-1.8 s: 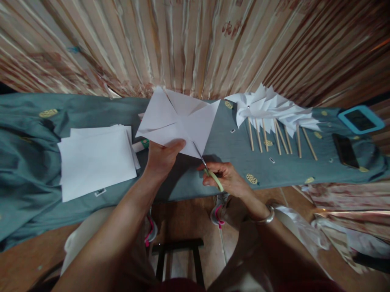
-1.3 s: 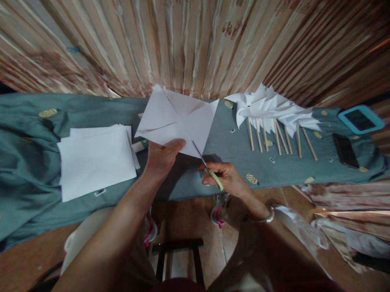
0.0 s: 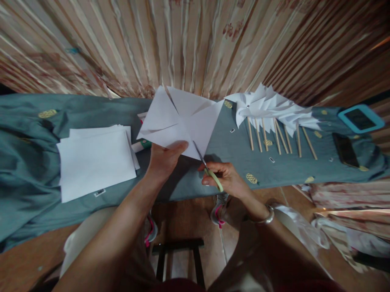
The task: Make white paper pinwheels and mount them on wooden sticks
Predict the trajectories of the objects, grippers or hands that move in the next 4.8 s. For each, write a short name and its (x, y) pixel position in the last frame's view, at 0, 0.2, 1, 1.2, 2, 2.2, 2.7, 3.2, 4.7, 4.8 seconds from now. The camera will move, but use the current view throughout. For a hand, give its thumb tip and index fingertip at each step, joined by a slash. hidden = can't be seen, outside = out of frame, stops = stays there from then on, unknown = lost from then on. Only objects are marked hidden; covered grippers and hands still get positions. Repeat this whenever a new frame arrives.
white paper square with diagonal cuts: (183, 122) (186, 123) (189, 128) (189, 128) (192, 130) (192, 130) (192, 130) (194, 131) (180, 126) (175, 123)
scissors with light green handles: (207, 168) (207, 167) (207, 166) (207, 166) (207, 166) (207, 166) (207, 166) (208, 166) (208, 174) (217, 176)
left hand: (191, 142)/(183, 136) (193, 145)/(187, 144) (195, 149)/(189, 143) (195, 148)/(189, 143) (198, 151)/(192, 147) (198, 152)/(193, 148) (197, 152)/(192, 147) (198, 152)/(193, 147) (186, 143)/(179, 130) (184, 141)/(176, 128)
right hand: (199, 184)/(198, 175) (198, 183)/(198, 174) (198, 183)/(204, 178) (197, 181)/(208, 179) (199, 181)/(201, 176) (198, 181)/(204, 177) (198, 180)/(205, 177) (198, 180)/(202, 175) (202, 189)/(200, 177) (210, 190)/(208, 181)

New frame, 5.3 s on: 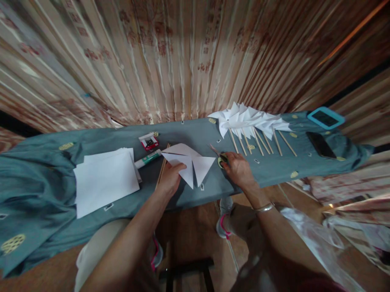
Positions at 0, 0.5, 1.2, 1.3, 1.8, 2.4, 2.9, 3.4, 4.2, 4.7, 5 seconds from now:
green and white glue stick: (150, 158) (150, 158) (150, 158) (150, 158) (150, 158) (150, 158) (147, 159) (185, 143) (202, 162) (210, 155) (211, 155)
white glue stick cap: (140, 164) (140, 164) (140, 164) (140, 164) (140, 164) (140, 164) (139, 162) (177, 155) (187, 165) (197, 162) (199, 162)
left hand: (189, 166)/(185, 156) (185, 157)/(184, 156) (190, 176)/(196, 165) (194, 180)/(198, 167) (186, 179)/(191, 169) (179, 182)/(186, 175) (178, 181)/(184, 183) (172, 155)/(176, 158) (192, 169)/(195, 160) (199, 168)/(200, 162) (201, 167)/(202, 165)
right hand: (223, 162)/(223, 156) (206, 172)/(201, 163) (197, 156)/(194, 150) (196, 158)/(192, 152) (192, 154)/(188, 151) (173, 158)/(167, 155) (157, 160)/(152, 159) (183, 149)/(180, 148) (201, 165)/(197, 163) (209, 154)/(205, 157) (210, 150)/(209, 157)

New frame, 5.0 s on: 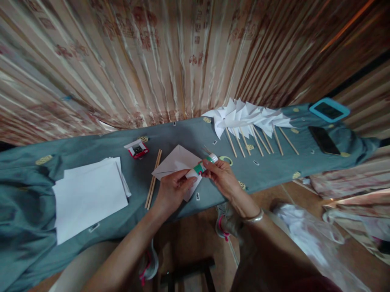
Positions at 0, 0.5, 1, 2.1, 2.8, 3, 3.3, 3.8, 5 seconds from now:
green and white glue stick: (204, 165) (210, 159) (194, 160) (185, 163) (189, 161) (188, 161) (187, 162) (184, 166) (182, 166)
white glue stick cap: (191, 174) (182, 180) (192, 199) (195, 202) (194, 199) stops
left hand: (194, 179)/(196, 175) (188, 185)/(186, 177) (197, 206)/(199, 196) (197, 205)/(199, 197) (195, 202)/(197, 196) stops
right hand: (203, 160)/(203, 167) (212, 154)/(206, 155) (194, 160)/(194, 158) (186, 166)/(181, 153) (190, 161)/(188, 151) (189, 162)/(186, 152) (189, 163)/(185, 153) (190, 168)/(181, 154) (180, 166)/(183, 160)

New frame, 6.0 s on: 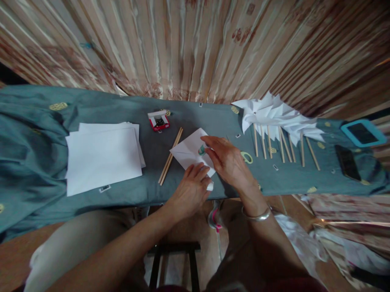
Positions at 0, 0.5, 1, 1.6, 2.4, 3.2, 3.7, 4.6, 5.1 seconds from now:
green and white glue stick: (204, 148) (202, 151) (210, 147) (227, 148) (217, 155) (211, 162) (201, 164) (166, 139) (166, 139)
white glue stick cap: (210, 187) (210, 187) (210, 187) (197, 160) (202, 158) (196, 164) (188, 167) (154, 145) (153, 145)
left hand: (210, 189)/(210, 184) (209, 190)/(211, 185) (209, 190)/(211, 185) (204, 165)/(202, 155) (203, 166)/(199, 155) (199, 169)/(198, 159) (192, 172)/(194, 163) (161, 148)/(162, 131) (197, 184)/(204, 167)
right hand: (208, 149)/(198, 140) (203, 147)/(201, 141) (211, 139)/(216, 145) (237, 139)/(230, 144) (229, 149)/(224, 147) (223, 158)/(218, 154) (211, 159)/(206, 159) (207, 187)/(205, 166) (207, 182)/(205, 165)

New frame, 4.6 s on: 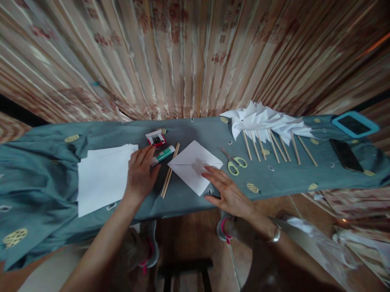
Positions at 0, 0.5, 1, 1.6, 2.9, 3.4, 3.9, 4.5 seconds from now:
left hand: (160, 163)/(159, 148) (196, 193)/(201, 176) (198, 192)/(200, 177) (199, 194)/(202, 178) (198, 193)/(204, 183) (199, 194)/(207, 176) stops
right hand: (206, 196)/(201, 176) (206, 190)/(202, 174) (207, 186)/(201, 184) (206, 178)/(202, 179) (209, 176)/(208, 173) stops

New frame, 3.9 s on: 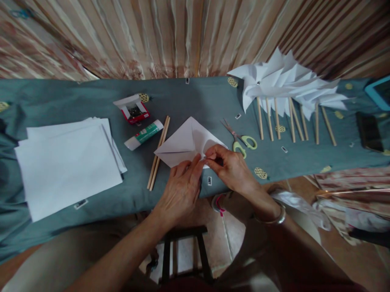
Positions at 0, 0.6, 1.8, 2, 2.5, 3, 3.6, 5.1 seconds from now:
white paper square with diagonal cuts: (193, 149) (193, 149) (193, 149) (193, 147) (194, 146) (191, 151) (189, 157) (187, 156)
left hand: (196, 181)/(206, 160) (197, 181)/(206, 161) (196, 170)/(200, 156) (197, 166)/(199, 153) (199, 169)/(200, 152) (187, 172)/(198, 160) (182, 180)/(192, 166) (180, 172)/(188, 161)
right hand: (206, 160)/(206, 159) (206, 159)/(205, 158) (206, 159)/(204, 157) (207, 158)/(205, 155) (218, 144)/(214, 132) (222, 161)/(213, 158) (216, 170)/(210, 170) (199, 156)/(198, 159)

